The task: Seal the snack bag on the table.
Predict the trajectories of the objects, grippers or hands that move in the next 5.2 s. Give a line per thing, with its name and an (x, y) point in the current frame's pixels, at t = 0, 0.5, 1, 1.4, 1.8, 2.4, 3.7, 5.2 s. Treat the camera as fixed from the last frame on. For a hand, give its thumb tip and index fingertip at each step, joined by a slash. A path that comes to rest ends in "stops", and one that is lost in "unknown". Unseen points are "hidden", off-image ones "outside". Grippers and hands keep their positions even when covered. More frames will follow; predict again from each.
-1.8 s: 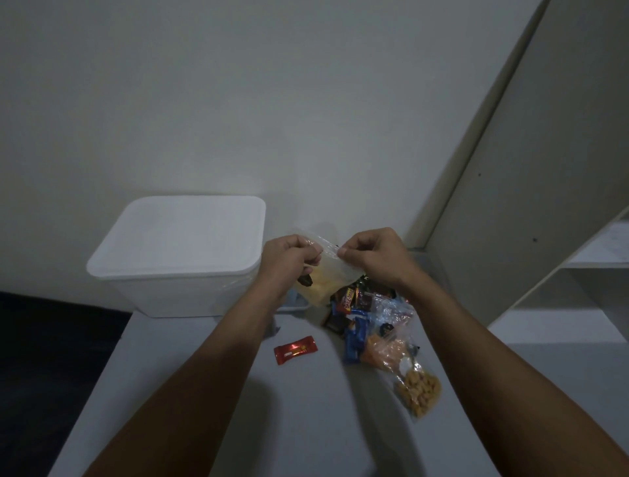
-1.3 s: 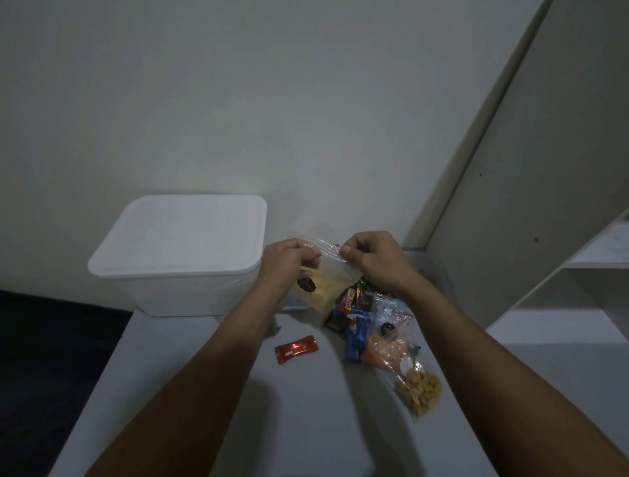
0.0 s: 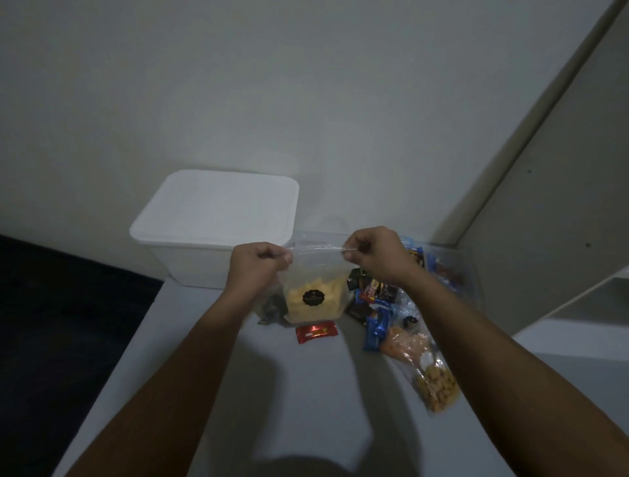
clear zip bag of yellow snacks: (316, 282) (271, 308) (291, 311) (293, 298) stops
small zip bag of golden-brown snacks: (432, 379) (432, 379) (432, 379) (432, 379) (429, 376) (442, 395) (430, 295) (419, 284)
left hand: (290, 255)/(289, 256) (251, 293)/(252, 292) (298, 279)/(288, 257) (381, 326)/(378, 318) (405, 345)/(411, 342) (433, 373)/(429, 372) (426, 268)/(430, 264) (429, 254)/(429, 251)
right hand: (344, 254)/(343, 254) (306, 271)/(299, 270) (352, 279)/(353, 271) (424, 307)/(437, 316) (437, 339)/(443, 334) (442, 357)/(445, 360) (459, 281)/(462, 263) (442, 259)/(462, 233)

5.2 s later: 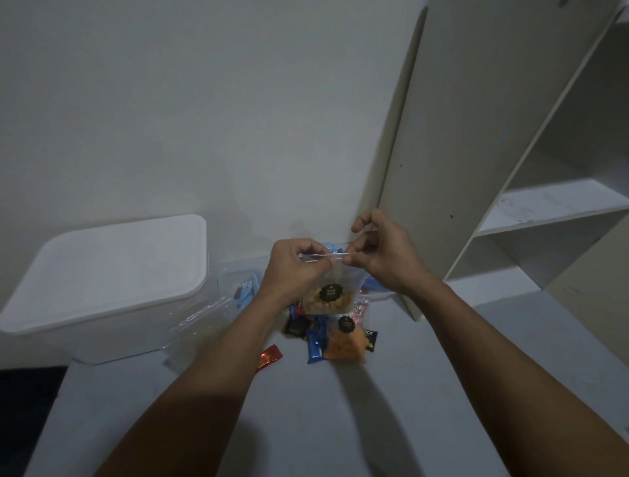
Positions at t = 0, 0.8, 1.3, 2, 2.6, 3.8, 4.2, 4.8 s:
small zip bag of golden-brown snacks: (330, 287) (318, 284) (317, 278) (307, 284) (272, 317) (241, 369) stops
left hand: (332, 258)/(332, 255) (302, 256)/(298, 245) (305, 250)/(307, 264) (298, 264)/(303, 266) (254, 299)/(254, 296) (282, 320)/(276, 309) (340, 340)/(337, 324) (326, 296)/(323, 315)
right hand: (344, 259)/(353, 233) (344, 261)/(357, 248) (331, 258)/(344, 249) (322, 256)/(322, 248) (279, 284)/(283, 270) (322, 311)/(322, 307) (359, 320)/(361, 324) (358, 329)/(351, 319)

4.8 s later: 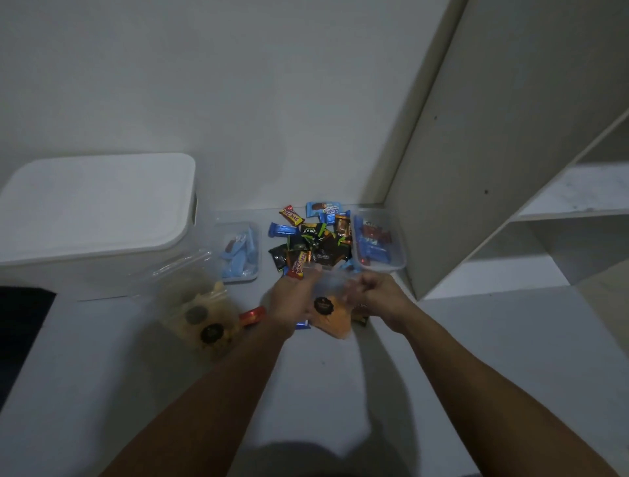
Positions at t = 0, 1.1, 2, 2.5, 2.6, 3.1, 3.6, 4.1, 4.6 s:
small zip bag of orange snacks: (330, 305) (312, 280) (276, 269) (274, 268) (274, 268) (271, 265) (271, 266) (272, 268) (269, 264)
left hand: (319, 267)/(313, 286) (300, 256)/(298, 229) (276, 223)/(273, 223) (282, 219)/(280, 218) (283, 220)/(282, 219) (281, 220)/(279, 217) (282, 220)/(281, 218) (283, 220)/(280, 220) (279, 226)/(276, 217)
right hand: (350, 305)/(344, 294) (335, 245)/(332, 250) (305, 228)/(306, 224) (302, 226)/(303, 225) (296, 227)/(298, 224) (294, 221)/(295, 222) (292, 219)/(292, 220) (292, 220)/(292, 225) (298, 221)/(299, 220)

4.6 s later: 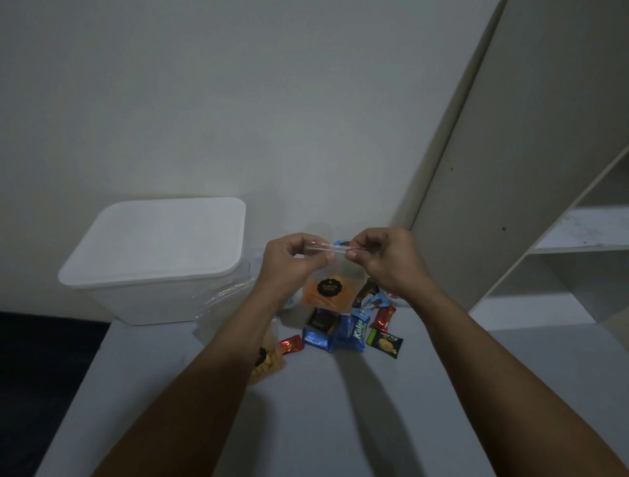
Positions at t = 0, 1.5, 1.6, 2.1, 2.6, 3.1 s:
small zip bag of orange snacks: (332, 281) (330, 278) (327, 277) (328, 276) (306, 327) (271, 366)
left hand: (331, 255)/(329, 247) (322, 233)/(329, 253) (322, 235)/(328, 249) (322, 251)/(330, 258) (286, 321)/(289, 316) (258, 363)/(256, 367)
right hand: (346, 251)/(347, 250) (346, 246)/(347, 249) (345, 247)/(347, 249) (344, 251)/(342, 265) (316, 290)/(318, 301) (271, 330)/(274, 326)

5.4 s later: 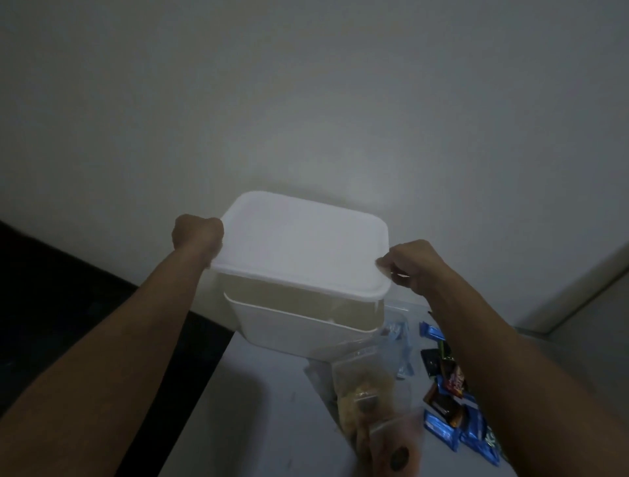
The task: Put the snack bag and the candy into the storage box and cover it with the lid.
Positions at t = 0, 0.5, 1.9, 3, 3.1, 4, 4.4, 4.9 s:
small zip bag of golden-brown snacks: (368, 428) (368, 428) (368, 428) (376, 430) (377, 431) (374, 410) (357, 290) (342, 285)
small zip bag of orange snacks: (396, 447) (396, 447) (396, 447) (416, 450) (418, 451) (439, 417) (428, 292) (369, 279)
white storage box lid: (303, 244) (238, 336) (242, 476) (253, 462) stops
left hand: (210, 230)/(204, 235) (151, 286)/(138, 303) (249, 400)/(227, 383) (384, 402)/(382, 387) (386, 403)/(383, 387) (381, 380)/(381, 380) (353, 255)/(351, 258) (335, 269)/(335, 270)
right hand: (380, 268)/(382, 264) (317, 346)/(328, 333) (343, 427)/(340, 417) (435, 414)/(425, 413) (437, 415)/(427, 411) (440, 374)/(439, 378) (438, 247)/(436, 247) (373, 260)/(369, 268)

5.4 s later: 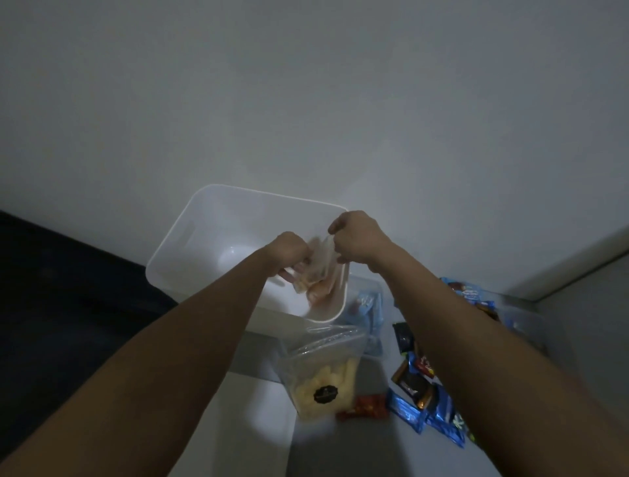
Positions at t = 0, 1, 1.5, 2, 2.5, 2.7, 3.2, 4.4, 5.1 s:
clear zip bag of yellow snacks: (324, 376) (328, 414) (387, 351) (311, 266) (306, 295) (306, 288) (320, 281) stops
small zip bag of golden-brown snacks: (309, 271) (313, 292) hidden hidden hidden hidden hidden hidden hidden
small zip bag of orange snacks: (326, 279) (334, 344) (334, 344) (334, 344) hidden hidden hidden hidden hidden
clear zip bag of dark snacks: (282, 362) (296, 369) (289, 328) (274, 263) (287, 293) (282, 295) (303, 288) (304, 293) (304, 293)
clear tub of red and blue candy: (521, 327) (521, 327) (521, 327) (521, 327) (521, 327) (521, 327) (521, 327) (521, 327) (530, 354)
left hand: (310, 253)/(310, 260) (308, 363)/(311, 338) (272, 279)/(277, 287) (259, 227)/(266, 233) (284, 288)/(283, 289) (292, 267)/(293, 290) (317, 278)/(311, 282) (466, 289)/(451, 275) (529, 384)/(525, 377)
right hand: (341, 239)/(334, 239) (355, 390)/(347, 367) (440, 297)/(441, 304) (337, 245)/(314, 182) (307, 286)/(314, 286) (311, 281)/(317, 284) (349, 274)/(347, 275) (525, 329)/(525, 338) (569, 392)/(567, 389)

